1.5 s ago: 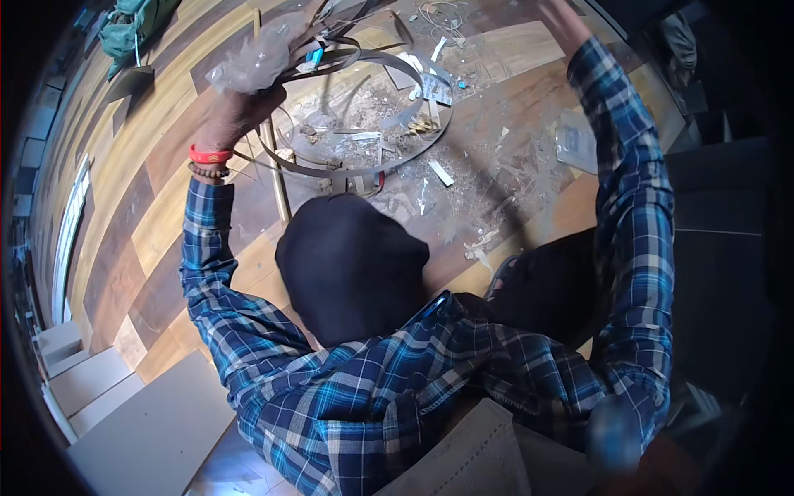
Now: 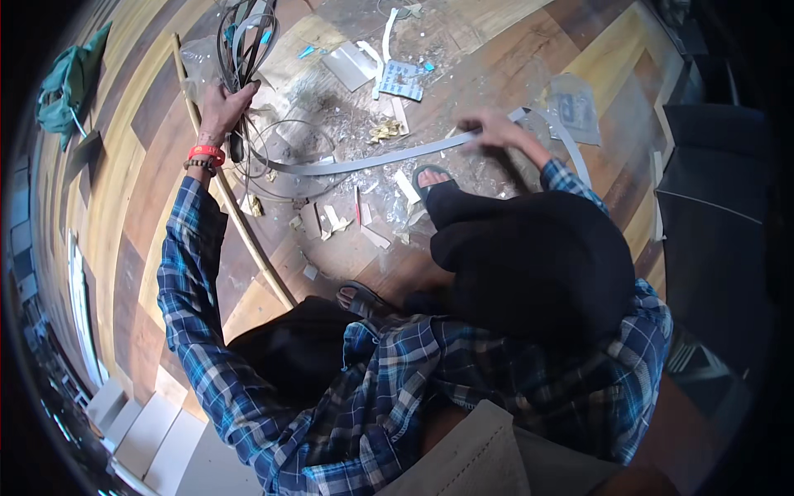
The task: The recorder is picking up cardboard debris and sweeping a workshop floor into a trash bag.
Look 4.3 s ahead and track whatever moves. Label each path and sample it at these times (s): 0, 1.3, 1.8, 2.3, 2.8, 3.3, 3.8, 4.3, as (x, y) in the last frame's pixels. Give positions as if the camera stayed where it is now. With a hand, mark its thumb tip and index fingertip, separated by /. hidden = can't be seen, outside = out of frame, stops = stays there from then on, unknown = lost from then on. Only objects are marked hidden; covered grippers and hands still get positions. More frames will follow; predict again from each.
bundle of edge-banding strips and scraps: (243, 89) (240, 109) (136, 159) (69, 212) (165, 150) (209, 138) (266, 113) (274, 116)
clear plastic packet: (572, 109) (572, 109) (572, 109) (572, 109) (595, 122) (565, 96) (461, 37) (355, 50)
left hand: (257, 84)/(246, 95) (240, 79)/(235, 65) (113, 128)/(116, 128) (73, 180)/(72, 190) (181, 129)/(167, 151) (227, 121)/(215, 136) (264, 107)/(251, 120) (281, 100)/(264, 109)
right hand: (467, 140)/(461, 119) (195, 13)/(180, 20) (229, 129)/(227, 123) (325, 131)/(317, 126) (601, 146)/(617, 148) (571, 111)/(595, 104) (478, 52)/(484, 36) (404, 93)/(403, 49)

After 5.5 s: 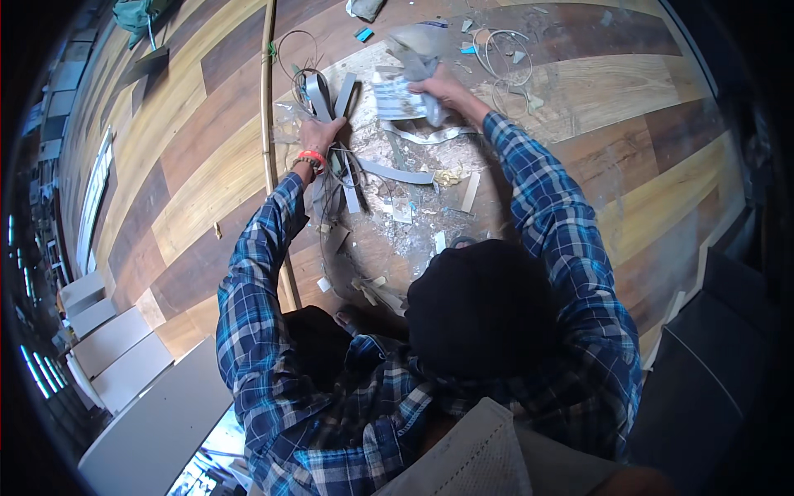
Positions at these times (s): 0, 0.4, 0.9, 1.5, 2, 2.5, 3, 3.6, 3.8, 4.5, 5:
bundle of edge-banding strips and scraps: (329, 130) (345, 126) (327, 133) (307, 112) (306, 134) (315, 127) (306, 123) (315, 124) (301, 126) (306, 131) (331, 115)
clear plastic packet: (419, 52) (368, 85) (336, 95) (326, 86) (325, 112) (338, 106) (332, 110) (338, 106) (325, 111) (330, 119) (355, 105)
coil of thin white wire: (505, 57) (505, 57) (505, 57) (505, 57) (466, 115) (445, 104) (429, 53) (404, 34) (388, 14) outside outside
curved white strip: (434, 136) (434, 136) (434, 136) (434, 136) (434, 136) (434, 136) (427, 52) (378, 2) outside outside outside
grey work glove: (366, 7) (366, 7) (366, 7) (366, 7) (366, 7) (366, 7) (366, 7) outside (388, 27) (372, 8) outside
left hand: (348, 117)/(327, 123) (339, 112)/(333, 123) (344, 113)/(343, 117) (320, 98)/(310, 94) (312, 120)/(299, 126) (317, 113)/(302, 119) (317, 116)/(307, 122) (324, 110)/(311, 109) (321, 113)/(304, 112) (318, 120)/(306, 112) (336, 111)/(317, 108)
right hand: (417, 87)/(424, 75) (359, 119)/(368, 101) (348, 145)/(345, 130) (427, 86)/(432, 72) (477, 154)/(465, 98) (459, 116)/(461, 108) (433, 66)/(433, 56) (407, 27)/(404, 23) (382, 20)/(385, 15) outside (455, 8)/outside

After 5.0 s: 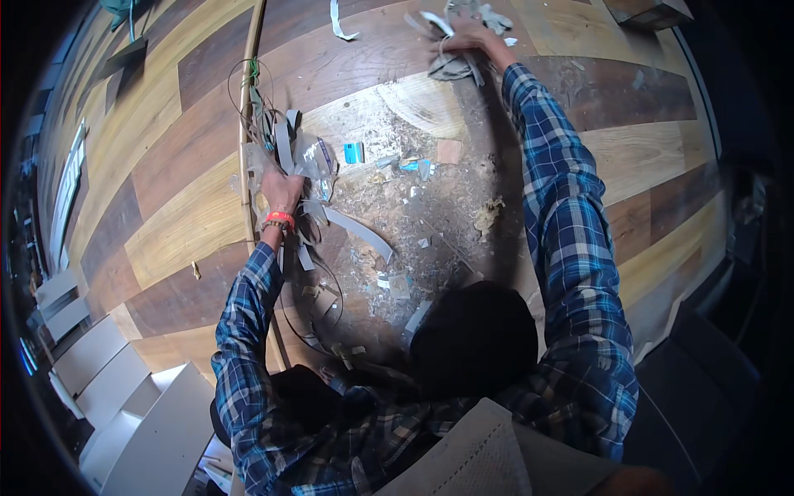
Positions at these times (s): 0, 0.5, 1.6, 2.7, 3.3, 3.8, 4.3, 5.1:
bundle of edge-banding strips and scraps: (295, 171) (318, 162) (376, 149) (152, 159) (81, 257) (86, 300) (128, 314) hidden
grey work glove: (459, 56) (370, 179) (401, 146) (121, 190) (97, 269) (91, 303) (110, 279) hidden
left hand: (301, 168)/(281, 163) (322, 160)/(306, 157) (401, 170)/(368, 152) (99, 104)/(107, 88) unknown
right hand: (426, 54)/(435, 32) (357, 157)/(362, 137) (385, 172)/(380, 172) (379, 163)/(366, 118) (434, 285)/(432, 277) (444, 291)/(447, 284) (501, 292)/(493, 274) (652, 399)/(651, 384)

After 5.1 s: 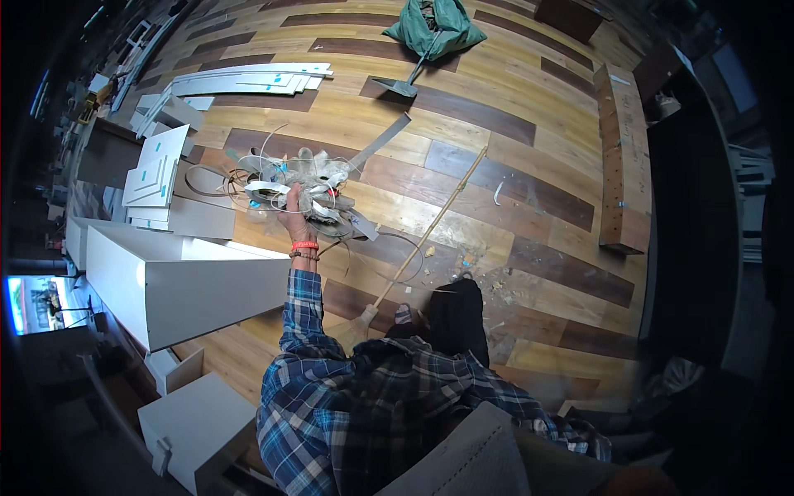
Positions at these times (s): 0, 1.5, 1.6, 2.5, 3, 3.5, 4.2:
bundle of edge-banding strips and scraps: (298, 186) outside outside outside (380, 8) (386, 4) (454, 15)
grey work glove: (318, 171) outside outside outside outside outside hidden
green woven sack: (433, 27) (433, 27) (433, 27) (433, 27) (437, 27) (445, 13) outside
left hand: (298, 183)/(295, 180) outside outside outside outside outside (458, 8)/outside
right hand: (499, 382)/(500, 379) (577, 151)/(578, 154) (572, 101)/(573, 103) (490, 12)/(494, 12) (465, 23)/(477, 23) (480, 6)/(477, 8) outside

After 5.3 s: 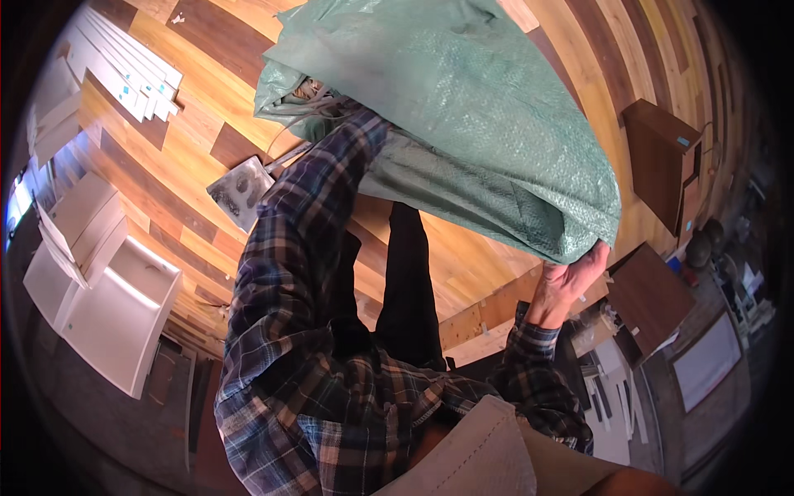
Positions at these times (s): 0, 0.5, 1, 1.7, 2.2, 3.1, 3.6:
green woven sack: (447, 124) (417, 88) (431, 127) stops
left hand: (419, 91)/(420, 68) (366, 136)/(370, 114) (285, 255)/(264, 241) (307, 345)/(301, 340) (335, 362)/(333, 355) (329, 357)/(333, 351) (317, 339)/(315, 338)
right hand: (589, 225)/(590, 202) (582, 177)/(593, 158) (303, 270)/(290, 243) (281, 298)/(270, 286) (234, 297)/(231, 285) (215, 307)/(215, 305) (269, 276)/(268, 275)

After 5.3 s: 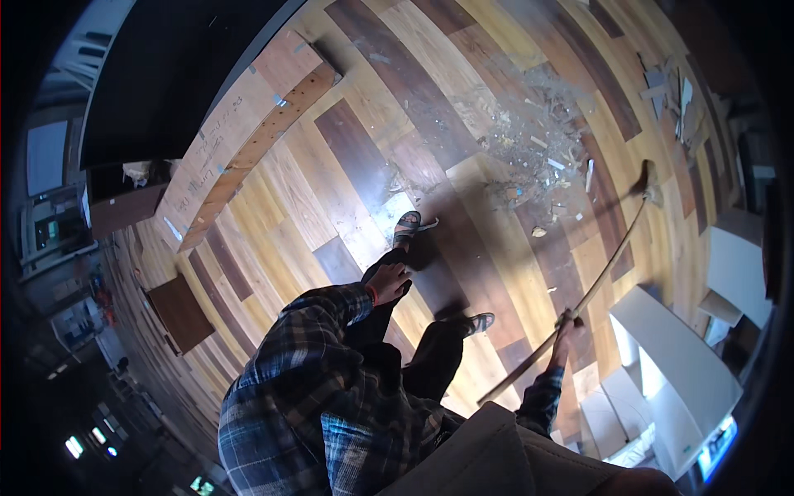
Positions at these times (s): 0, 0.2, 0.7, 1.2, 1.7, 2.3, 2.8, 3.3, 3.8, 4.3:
bamboo-handled broom: (595, 285) (594, 275) (357, 264) (277, 275) (147, 338) (200, 289) (278, 312) (266, 366) (368, 453) (209, 114)
left hand: (405, 287)/(412, 274) (453, 285)/(472, 258) (422, 315)/(426, 310) (254, 292)/(246, 272) (202, 316)/(194, 294) (238, 256)/(240, 252) (356, 243)/(366, 235) (322, 317)/(329, 306) (419, 376)/(449, 386) (317, 112)/(332, 88)
right hand: (568, 308)/(565, 313) (554, 363)/(551, 369) (437, 461)/(443, 440) (229, 464)/(175, 397) unknown

